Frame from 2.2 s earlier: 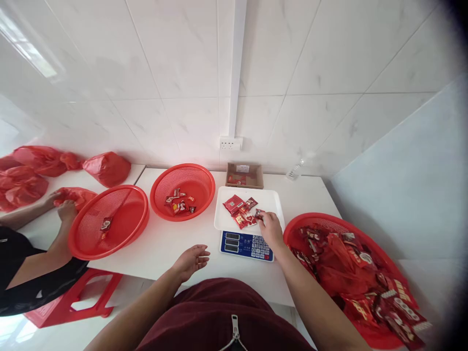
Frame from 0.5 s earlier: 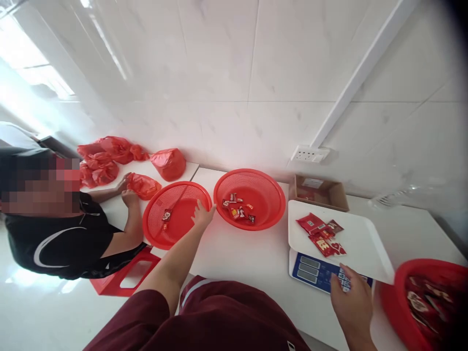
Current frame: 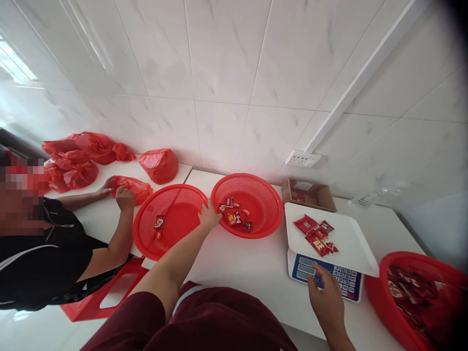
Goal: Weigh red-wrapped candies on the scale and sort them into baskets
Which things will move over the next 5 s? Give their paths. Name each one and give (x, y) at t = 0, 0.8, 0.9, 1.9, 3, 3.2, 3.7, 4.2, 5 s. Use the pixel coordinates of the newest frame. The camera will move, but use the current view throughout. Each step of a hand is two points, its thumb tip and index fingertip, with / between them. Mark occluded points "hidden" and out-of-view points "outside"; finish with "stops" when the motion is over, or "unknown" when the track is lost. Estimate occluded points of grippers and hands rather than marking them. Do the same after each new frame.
red plastic basket: (172, 220) (207, 180) (209, 181) (261, 218) (266, 226) stops
bunch of red-wrapped candies: (316, 234) (316, 234) (316, 234) (309, 226) (238, 225) stops
left hand: (222, 213)/(209, 200) (204, 211)/(213, 200) (201, 211)/(210, 203) (241, 253)/(255, 249) (254, 275)/(260, 267) (251, 277)/(258, 268) (252, 279)/(257, 270) (255, 282)/(261, 266) (292, 261)/(291, 249)
right hand: (310, 274)/(310, 265) (272, 278)/(267, 260) (274, 283)/(266, 264) (303, 235)/(308, 220) (308, 235)/(310, 223) (318, 242)/(315, 232) (320, 235)/(320, 238) (295, 218)/(290, 216) (385, 299)/(386, 291)

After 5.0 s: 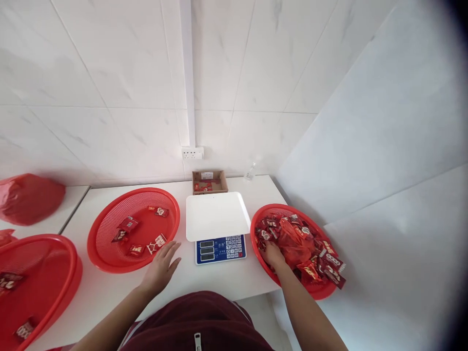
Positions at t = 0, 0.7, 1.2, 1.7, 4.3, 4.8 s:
handful of red-wrapped candies: hidden hidden (269, 223) (224, 215) (206, 212) (206, 212)
left hand: (178, 257)/(181, 244) (202, 268)/(204, 257) (194, 265)/(199, 254) (175, 269)/(180, 258) (178, 271)/(184, 262) (175, 271)/(182, 262)
right hand: (260, 247)/(263, 240) (263, 234)/(260, 231) (259, 215)/(260, 216) (223, 208)/(226, 209) unknown

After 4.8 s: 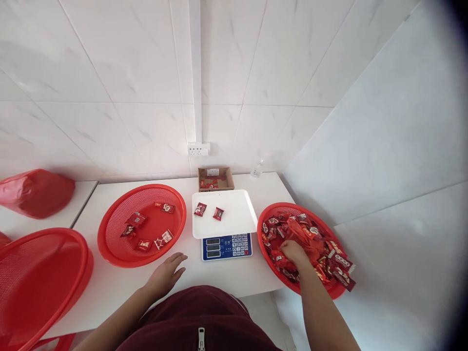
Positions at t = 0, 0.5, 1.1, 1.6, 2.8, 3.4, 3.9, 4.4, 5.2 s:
few red candy packets: hidden hidden (233, 220) (221, 206) (213, 205) stops
small clump of wrapped candies: hidden hidden hidden hidden hidden hidden (287, 242) (244, 222) (193, 251)
left hand: (182, 268)/(188, 259) (180, 270)/(187, 260) (177, 272)/(184, 261) (173, 274)/(180, 263) (176, 276)/(183, 266) (184, 275)/(192, 266) (184, 274)/(191, 265) (189, 270)/(192, 262) (191, 236)/(197, 239)
right hand: (281, 245)/(279, 246) (270, 236)/(271, 240) (231, 210)/(231, 210) (224, 203)/(226, 202) (263, 227)/(262, 220) (268, 248)/(268, 241) (284, 235)/(287, 230) (243, 222)/(246, 218) (227, 216)/(234, 209)

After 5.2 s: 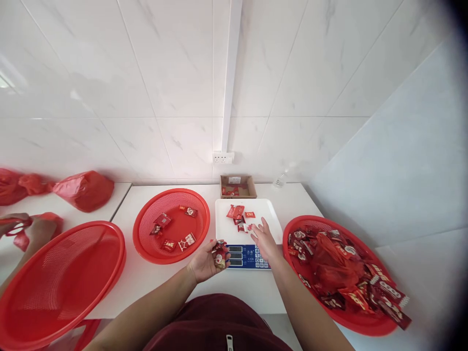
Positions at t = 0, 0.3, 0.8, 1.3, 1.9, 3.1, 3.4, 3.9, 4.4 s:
red plastic basket: (62, 285) (62, 285) (62, 285) (62, 285) (62, 285) (94, 220) (135, 203) (158, 211) hidden
small clump of wrapped candies: (220, 254) (224, 247) (212, 248) (201, 254) (210, 258) (291, 252) hidden hidden hidden
left hand: (218, 239)/(224, 243) (219, 237)/(225, 240) (210, 242)/(215, 243) (199, 248)/(205, 248) (216, 261)/(212, 261) (127, 240)/(128, 225) (116, 241)/(134, 230) (153, 234)/(157, 225) unknown
right hand: (253, 223)/(259, 217) (227, 249)/(228, 244) (245, 237)/(244, 229) (243, 221)/(245, 213) (216, 260)/(212, 250) (284, 250)/(286, 240) (262, 247)/(265, 236) (229, 232)/(231, 216) (238, 219)/(237, 218)

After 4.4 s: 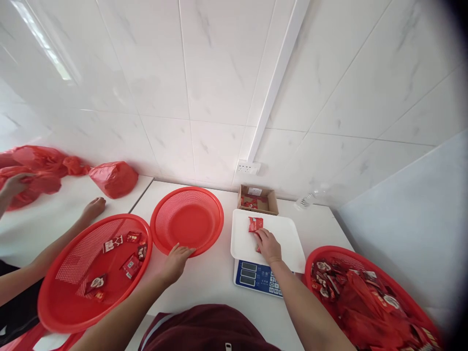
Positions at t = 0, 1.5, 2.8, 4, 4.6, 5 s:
red plastic bag: (367, 307) (367, 307) (375, 311) (400, 335) (374, 317) (388, 317)
handful of red-wrapped candies: (257, 228) (195, 227) stops
right hand: (257, 234)/(254, 232) (264, 244)/(264, 232) (401, 322)/(395, 305) outside (416, 330)/(408, 315) (423, 335)/(425, 310)

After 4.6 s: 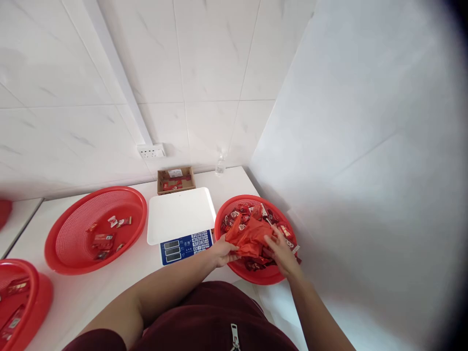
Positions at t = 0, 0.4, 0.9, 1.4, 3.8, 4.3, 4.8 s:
red basket full of candies: (255, 239) (255, 239) (255, 239) (255, 239) (264, 239) stops
left hand: (244, 244)/(237, 231) (241, 241)/(223, 223) (228, 228)/(222, 219) (242, 243)/(245, 243) (240, 255)/(238, 250) (234, 247)/(227, 244) (199, 252)/(197, 253)
right hand: (267, 234)/(268, 226) (265, 235)/(268, 219) (281, 218)/(280, 212) (310, 231)/(312, 228) (284, 245)/(274, 243) (272, 247)/(277, 233) (277, 228)/(275, 228)

